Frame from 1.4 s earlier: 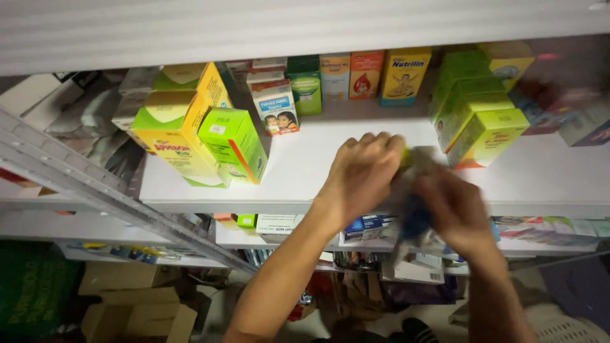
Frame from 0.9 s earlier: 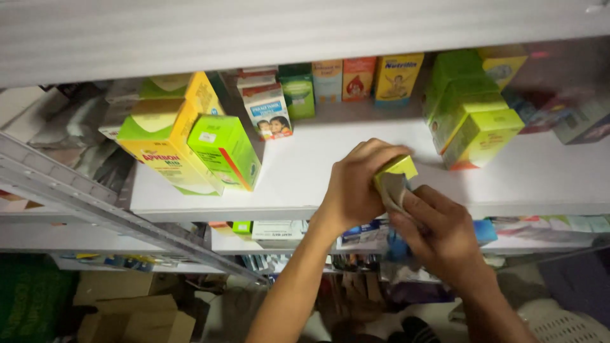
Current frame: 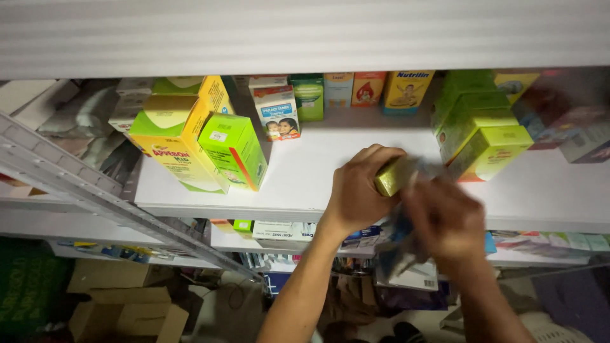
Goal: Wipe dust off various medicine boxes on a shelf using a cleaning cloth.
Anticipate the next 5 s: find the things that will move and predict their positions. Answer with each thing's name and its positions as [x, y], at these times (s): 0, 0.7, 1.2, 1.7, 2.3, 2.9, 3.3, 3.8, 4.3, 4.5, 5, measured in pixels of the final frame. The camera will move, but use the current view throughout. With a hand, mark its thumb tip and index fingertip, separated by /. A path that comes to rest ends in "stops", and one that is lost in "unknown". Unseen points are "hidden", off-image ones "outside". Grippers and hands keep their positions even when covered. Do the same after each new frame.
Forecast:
small yellow-green medicine box: [393, 177] [397, 175] [389, 177] [390, 174] [388, 173] [388, 171] [383, 162] [361, 164] [358, 173] [352, 166] [356, 166]
blue and grey cleaning cloth: [403, 225] [398, 221] [406, 221] [400, 230] [404, 226] [407, 218] [412, 212] [383, 222] [385, 219] [367, 228] [362, 227]
left hand: [407, 186]/[403, 155] [404, 190]/[405, 153] [404, 186]/[401, 153] [402, 185]/[399, 154] [404, 182]/[398, 152] [404, 182]/[397, 151] [402, 172]/[377, 133] [347, 121]/[356, 122] [347, 132]/[356, 130] [335, 132]/[352, 136] [334, 133]/[350, 136]
right hand: [405, 198]/[408, 188] [406, 203]/[407, 190] [401, 207]/[402, 192] [403, 195]/[405, 187] [403, 191]/[406, 189] [406, 190]/[408, 185] [421, 180]/[414, 178] [377, 204]/[379, 190] [378, 187]/[381, 174] [369, 207]/[367, 192] [367, 191]/[369, 174]

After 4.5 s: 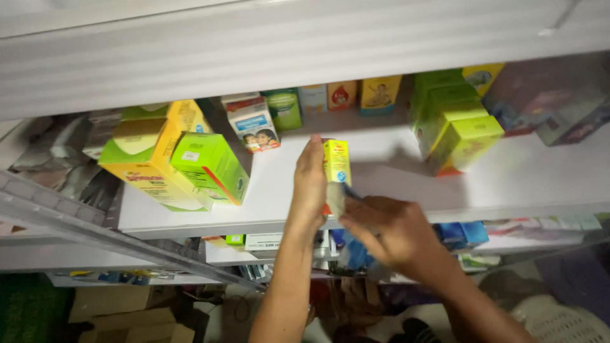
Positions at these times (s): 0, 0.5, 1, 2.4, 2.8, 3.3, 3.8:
blue and grey cleaning cloth: [353, 233] [349, 233] [344, 229] [356, 238] [357, 239] [361, 230] [363, 218]
left hand: [315, 139]/[333, 142] [313, 141]/[330, 142] [313, 139]/[333, 147] [312, 138]/[332, 144] [314, 136]/[336, 144] [319, 138]/[339, 146] [329, 138]/[346, 142]
right hand: [353, 213]/[350, 198] [350, 197]/[351, 179] [349, 205]/[354, 196] [352, 202]/[357, 195] [353, 204]/[358, 201] [358, 191]/[364, 187] [357, 175]/[367, 182]

